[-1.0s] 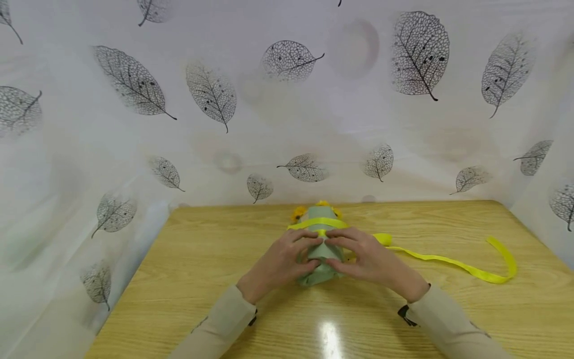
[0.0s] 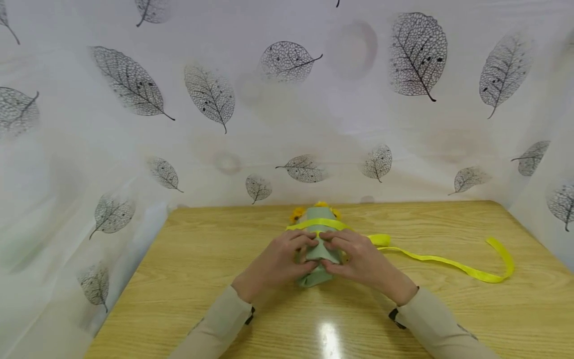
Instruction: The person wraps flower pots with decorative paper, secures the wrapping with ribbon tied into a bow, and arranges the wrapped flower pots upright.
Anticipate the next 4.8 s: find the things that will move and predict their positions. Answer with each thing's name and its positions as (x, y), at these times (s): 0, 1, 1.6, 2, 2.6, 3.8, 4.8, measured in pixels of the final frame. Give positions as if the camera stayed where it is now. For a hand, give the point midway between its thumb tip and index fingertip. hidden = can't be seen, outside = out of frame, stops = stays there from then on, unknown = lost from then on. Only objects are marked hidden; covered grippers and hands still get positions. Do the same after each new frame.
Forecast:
left hand: (317, 257) (302, 231) (259, 247) (231, 250) (295, 231) (282, 251) (283, 251)
right hand: (322, 258) (323, 257) (324, 257) (325, 258) (324, 258) (327, 258) (336, 248)

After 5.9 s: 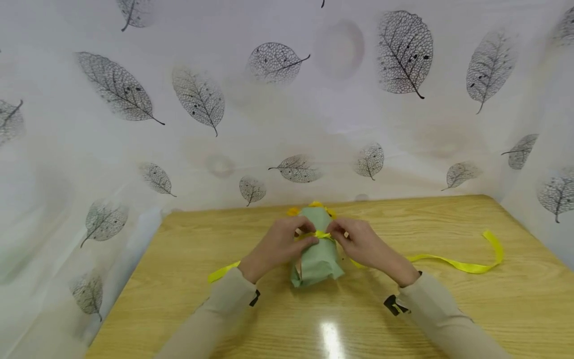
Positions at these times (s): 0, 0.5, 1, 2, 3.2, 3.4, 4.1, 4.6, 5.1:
left hand: (316, 238) (318, 235) (317, 231) (310, 234) (293, 242) (291, 243) (287, 248) stops
right hand: (330, 234) (324, 223) (321, 219) (323, 231) (334, 249) (336, 250) (340, 245) (342, 251) (347, 236)

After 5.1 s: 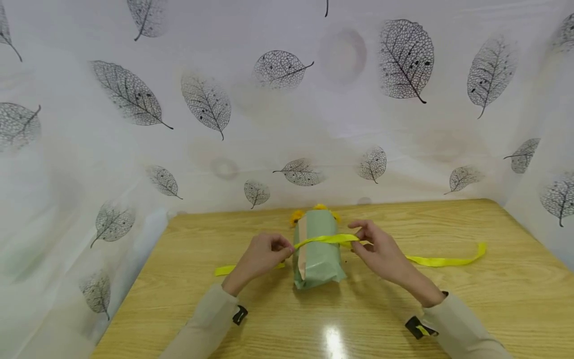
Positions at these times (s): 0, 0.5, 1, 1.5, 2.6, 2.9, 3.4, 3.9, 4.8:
right hand: (350, 238) (358, 228) (360, 231) (364, 240) (382, 245) (385, 253) (383, 256) (397, 250) (422, 239)

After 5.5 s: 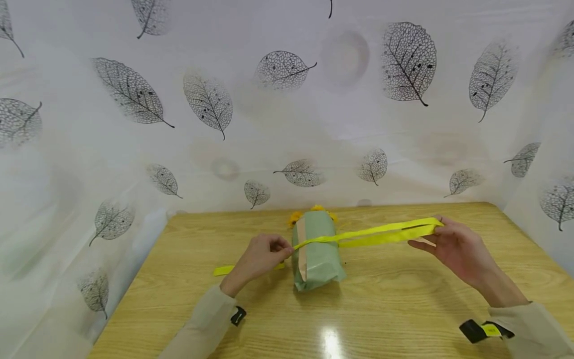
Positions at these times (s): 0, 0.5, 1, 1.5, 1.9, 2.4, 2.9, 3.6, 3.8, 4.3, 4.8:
yellow ribbon: (345, 237) (343, 236) (342, 235) (343, 242) (342, 243) (343, 237) (342, 237) (331, 238) stops
left hand: (292, 253) (291, 253) (291, 253) (291, 253) (288, 251) (277, 250) (276, 249) (281, 246) (277, 248) (282, 246) (291, 235)
right hand: (435, 230) (441, 228) (440, 223) (428, 219) (431, 211) (444, 233) (433, 241) (352, 248) (357, 252) (356, 259) (356, 262)

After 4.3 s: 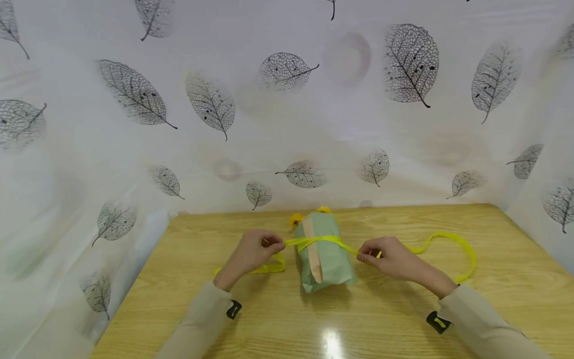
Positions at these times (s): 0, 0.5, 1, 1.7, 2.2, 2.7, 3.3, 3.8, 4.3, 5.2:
left hand: (284, 247) (293, 236) (294, 235) (282, 231) (293, 229) (296, 228) (299, 231) (295, 229) (297, 233) (296, 236)
right hand: (359, 260) (359, 263) (361, 267) (372, 258) (377, 253) (382, 258) (399, 255) (470, 248) unknown

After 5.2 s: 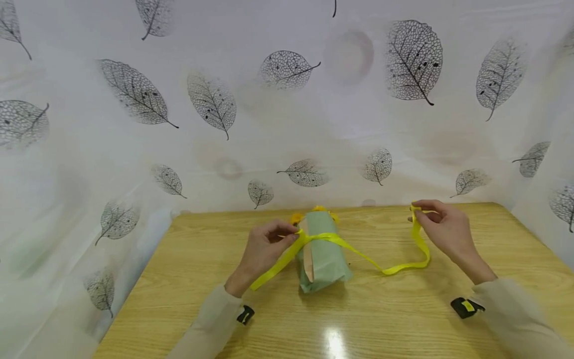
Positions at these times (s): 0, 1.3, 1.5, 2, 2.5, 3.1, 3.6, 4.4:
yellow ribbon: (336, 238) (310, 233) (310, 235) (309, 236) (306, 237) (305, 237) (305, 238) (311, 239)
left hand: (298, 235) (298, 238) (301, 238) (304, 237) (297, 230) (294, 231) (294, 239) (313, 249)
right hand: (414, 210) (316, 231) stops

